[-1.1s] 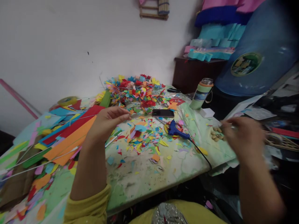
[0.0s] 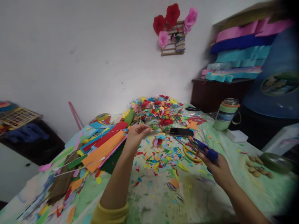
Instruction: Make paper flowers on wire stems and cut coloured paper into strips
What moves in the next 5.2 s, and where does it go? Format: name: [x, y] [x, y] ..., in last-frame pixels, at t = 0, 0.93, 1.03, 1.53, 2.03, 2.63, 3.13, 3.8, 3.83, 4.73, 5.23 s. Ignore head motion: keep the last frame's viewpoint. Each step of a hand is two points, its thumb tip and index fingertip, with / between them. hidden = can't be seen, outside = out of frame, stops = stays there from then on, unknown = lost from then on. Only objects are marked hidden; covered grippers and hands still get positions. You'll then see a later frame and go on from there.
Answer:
blue hot glue gun: [206, 151] [206, 162] [208, 162] [210, 154] [194, 147] [186, 146] [194, 146] [187, 165] [187, 165] [186, 163] [194, 163]
multicoloured paper flower on a wire stem: [149, 131] [121, 118] [130, 122] [167, 140] [173, 155] [173, 153] [170, 154] [163, 150] [163, 150] [162, 151] [158, 146]
left hand: [150, 128]/[149, 128] [123, 123]/[120, 118] [126, 122]/[124, 118] [158, 131]/[157, 130] [174, 145]/[174, 145] [176, 146]/[175, 147] [169, 145]/[172, 144] [161, 138]/[162, 139] [161, 138]/[162, 139] [163, 140]/[164, 140] [157, 136]/[157, 135]
right hand: [198, 154]/[198, 156] [199, 159]/[193, 164] [198, 160]/[193, 164] [196, 157]/[196, 155] [177, 150]/[181, 145] [175, 151]/[179, 150] [178, 149]/[181, 146] [175, 168]/[188, 175] [175, 167]/[188, 174] [173, 166]/[189, 174] [181, 162]/[192, 171]

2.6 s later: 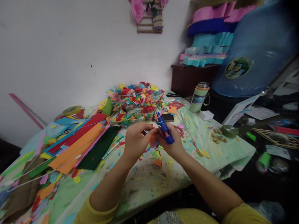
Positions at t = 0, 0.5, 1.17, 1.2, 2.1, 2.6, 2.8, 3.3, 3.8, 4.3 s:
blue hot glue gun: [164, 128] [171, 127] [165, 144] [165, 144] [165, 143] [172, 142] [180, 129] [183, 130] stops
multicoloured paper flower on a wire stem: [154, 137] [151, 138] [144, 136] [144, 136] [142, 137] [138, 133] [121, 125] [112, 123] [111, 122] [116, 123]
left hand: [156, 129]/[155, 131] [150, 129]/[152, 128] [141, 124]/[142, 125] [141, 124]/[142, 125] [143, 126]/[144, 126] [136, 123]/[137, 122] [117, 115]/[116, 115] [107, 112]/[106, 112] [105, 112]/[104, 111] [110, 113]/[108, 112]
right hand: [156, 134]/[159, 133] [159, 132]/[161, 130] [155, 150]/[167, 153] [155, 149]/[168, 153] [154, 148]/[169, 152] [161, 144]/[171, 149] [175, 134]/[181, 135] [169, 126]/[171, 129] [151, 139]/[148, 139] [152, 147]/[150, 145]

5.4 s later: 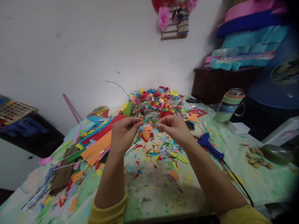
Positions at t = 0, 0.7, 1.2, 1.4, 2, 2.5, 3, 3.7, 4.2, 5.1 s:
multicoloured paper flower on a wire stem: [146, 133] [144, 130] [150, 134] [151, 135] [152, 136] [152, 135] [152, 136] [151, 135] [150, 134] [147, 131]
left hand: [141, 122]/[142, 122] [140, 121]/[140, 121] [148, 125]/[148, 124] [149, 125]/[149, 125] [150, 126]/[151, 126] [151, 126]/[151, 125] [150, 126]/[151, 126] [150, 126]/[151, 125] [148, 125]/[149, 125] [142, 122]/[141, 121]
right hand: [155, 124]/[157, 127] [170, 124]/[168, 126] [155, 127]/[156, 132] [154, 130]/[154, 135] [154, 130]/[156, 136] [156, 129]/[158, 134] [155, 131]/[157, 136] [155, 131]/[158, 135] [152, 128]/[159, 128] [176, 112]/[175, 118]

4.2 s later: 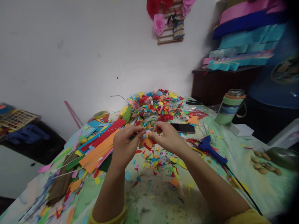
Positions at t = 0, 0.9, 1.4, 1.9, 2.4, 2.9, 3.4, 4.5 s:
multicoloured paper flower on a wire stem: [147, 141] [143, 137] [130, 133] [124, 136] [126, 136] [127, 137] [131, 136] [145, 141]
small yellow paper scrap: hidden hidden hidden hidden hidden hidden [154, 129] [148, 133]
left hand: [144, 131]/[145, 131] [138, 128]/[138, 127] [125, 125]/[122, 121] [122, 124]/[119, 122] unknown
right hand: [149, 133]/[156, 134] [172, 117]/[172, 123] [241, 98]/[238, 117] [182, 120]/[181, 127] [175, 162]/[176, 162] [175, 149]/[177, 149] [152, 131]/[156, 135] [152, 136]/[153, 142]

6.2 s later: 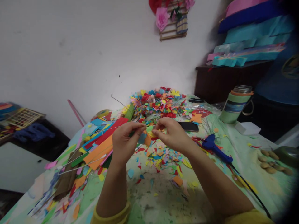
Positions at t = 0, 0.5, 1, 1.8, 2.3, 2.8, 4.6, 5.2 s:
blue hot glue gun: [214, 147] [214, 147] [214, 147] [214, 147] [214, 147] [214, 147] [223, 139] [195, 155]
multicoloured paper flower on a wire stem: [146, 137] [147, 137] [148, 138] [146, 138] [140, 131] [120, 121] [106, 129] [160, 148]
left hand: [144, 128]/[144, 128] [145, 128]/[145, 128] [146, 129]/[147, 129] [142, 126]/[141, 125] [130, 119]/[127, 120] [119, 116]/[118, 117] [98, 120]/[94, 119] [161, 134]/[160, 135]
right hand: [154, 131]/[157, 132] [152, 134]/[152, 137] [153, 133]/[153, 136] [158, 124]/[158, 128] [160, 122]/[162, 127] [161, 122]/[164, 128] [222, 146]/[226, 147] [188, 160]/[191, 166]

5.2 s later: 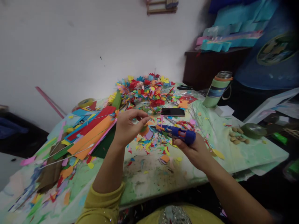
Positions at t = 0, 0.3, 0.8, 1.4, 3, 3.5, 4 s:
blue hot glue gun: [180, 134] [178, 135] [187, 140] [172, 136] [193, 125] [197, 129] [197, 129]
multicoloured paper flower on a wire stem: [148, 130] [147, 130] [145, 127] [148, 129] hidden hidden [118, 118]
right hand: [173, 138]/[176, 144] [172, 140]/[180, 146] [177, 146]/[188, 152] [165, 141]/[176, 148] [190, 131]/[191, 128] [168, 127]/[166, 125] [168, 128]/[164, 127]

